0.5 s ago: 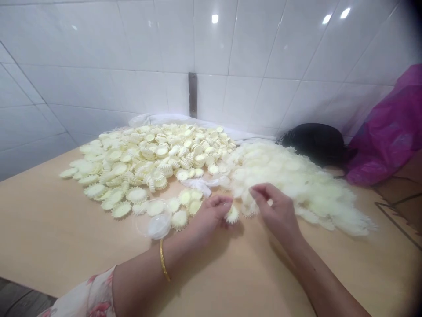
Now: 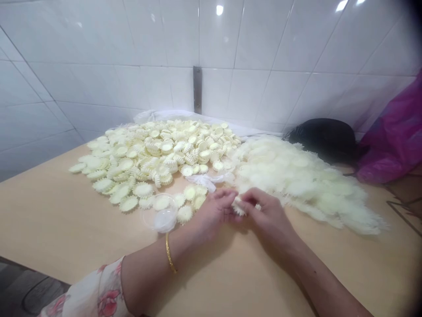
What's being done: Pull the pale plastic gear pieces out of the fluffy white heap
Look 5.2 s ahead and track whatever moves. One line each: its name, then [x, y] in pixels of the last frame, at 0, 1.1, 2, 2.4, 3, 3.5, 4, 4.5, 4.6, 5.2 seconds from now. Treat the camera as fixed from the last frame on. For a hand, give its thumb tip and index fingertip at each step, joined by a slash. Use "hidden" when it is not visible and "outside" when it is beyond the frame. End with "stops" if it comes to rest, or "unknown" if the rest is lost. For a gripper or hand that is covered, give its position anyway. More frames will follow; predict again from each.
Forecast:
pale yellow gear-shaped stack: [239, 207] [238, 203] [241, 202] [239, 202] [233, 205] [234, 206] [236, 207] [236, 198] [236, 198] [233, 204]
left hand: [239, 194]/[239, 194] [239, 205]/[233, 192] [238, 190]/[235, 202] [242, 202]/[238, 202] [244, 201]/[233, 204] [243, 200]/[234, 207] [242, 202]/[237, 209] [235, 190]/[246, 201] [237, 191]/[246, 202] [239, 195]/[235, 204]
right hand: [240, 201]/[243, 209] [243, 198]/[239, 209] [247, 194]/[250, 208] [249, 189]/[250, 204] [259, 183]/[263, 194] [259, 183]/[262, 194] [270, 180]/[270, 178] [242, 203]/[243, 206] [243, 201]/[243, 204] [238, 202]/[240, 206]

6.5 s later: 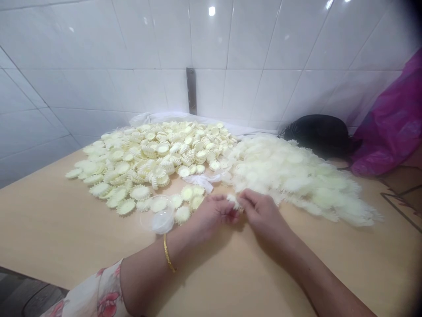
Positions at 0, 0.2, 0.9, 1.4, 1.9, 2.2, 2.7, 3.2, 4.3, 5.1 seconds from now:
left hand: [240, 208]/[236, 206] [240, 205]/[237, 205] [238, 203]/[231, 204] [237, 204]/[231, 204] [233, 204]/[226, 205] [233, 201]/[227, 203] [239, 201]/[233, 202] [239, 201]/[233, 204] [237, 206]/[231, 205] [235, 204]/[227, 202]
right hand: [241, 198]/[245, 210] [242, 198]/[242, 203] [242, 198]/[241, 208] [246, 192]/[248, 203] [255, 186]/[257, 196] [263, 183]/[261, 192] [242, 194]/[244, 197] [240, 196]/[241, 209] [250, 185]/[252, 201] [271, 178]/[264, 177]

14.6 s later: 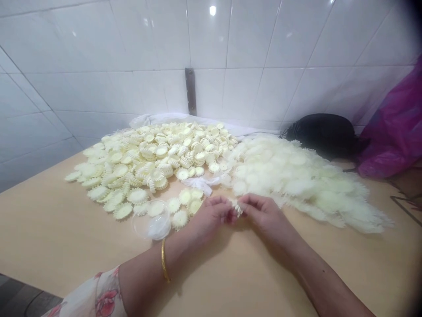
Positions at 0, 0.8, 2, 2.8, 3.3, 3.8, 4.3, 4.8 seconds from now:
left hand: [237, 209]/[233, 210] [233, 192]/[237, 207] [236, 203]/[232, 210] [226, 188]/[239, 205] [240, 207]/[239, 213] stops
right hand: [239, 204]/[240, 215] [243, 202]/[241, 212] [259, 186]/[259, 192] [236, 205]/[238, 210] [241, 199]/[241, 213] [240, 198]/[241, 212] [243, 197]/[245, 210] [241, 199]/[239, 213]

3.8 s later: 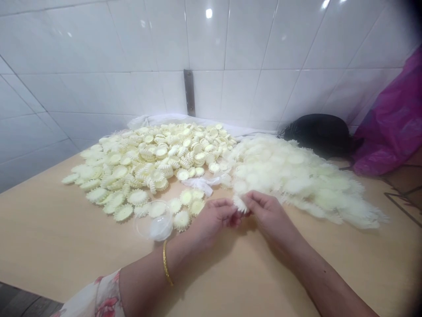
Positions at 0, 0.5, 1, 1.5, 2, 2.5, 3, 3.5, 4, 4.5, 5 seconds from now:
pale yellow gear-shaped stack: [240, 204] [242, 206] [238, 204] [236, 208] [236, 205] [230, 209] [232, 212] [230, 216] [232, 219] [232, 214] [230, 213]
thin translucent white gear-shaped layer: hidden hidden hidden hidden [244, 194] [251, 191] [241, 199] [240, 205] [241, 206] [244, 200] hidden
left hand: [241, 209]/[240, 214] [241, 209]/[241, 211] [240, 208]/[239, 211] [238, 198]/[241, 209] [241, 211]/[242, 207] [240, 206]/[236, 209] [238, 201]/[237, 208] [243, 207]/[238, 213] [244, 207]/[238, 210] [240, 203]/[238, 208] [241, 208]/[235, 200]
right hand: [241, 197]/[243, 211] [244, 195]/[245, 209] [242, 198]/[240, 212] [240, 202]/[244, 210] [249, 189]/[253, 202] [256, 184]/[259, 198] [244, 194]/[249, 207] [236, 205]/[234, 200] [239, 201]/[249, 213] [252, 191]/[253, 201] [261, 186]/[257, 187]

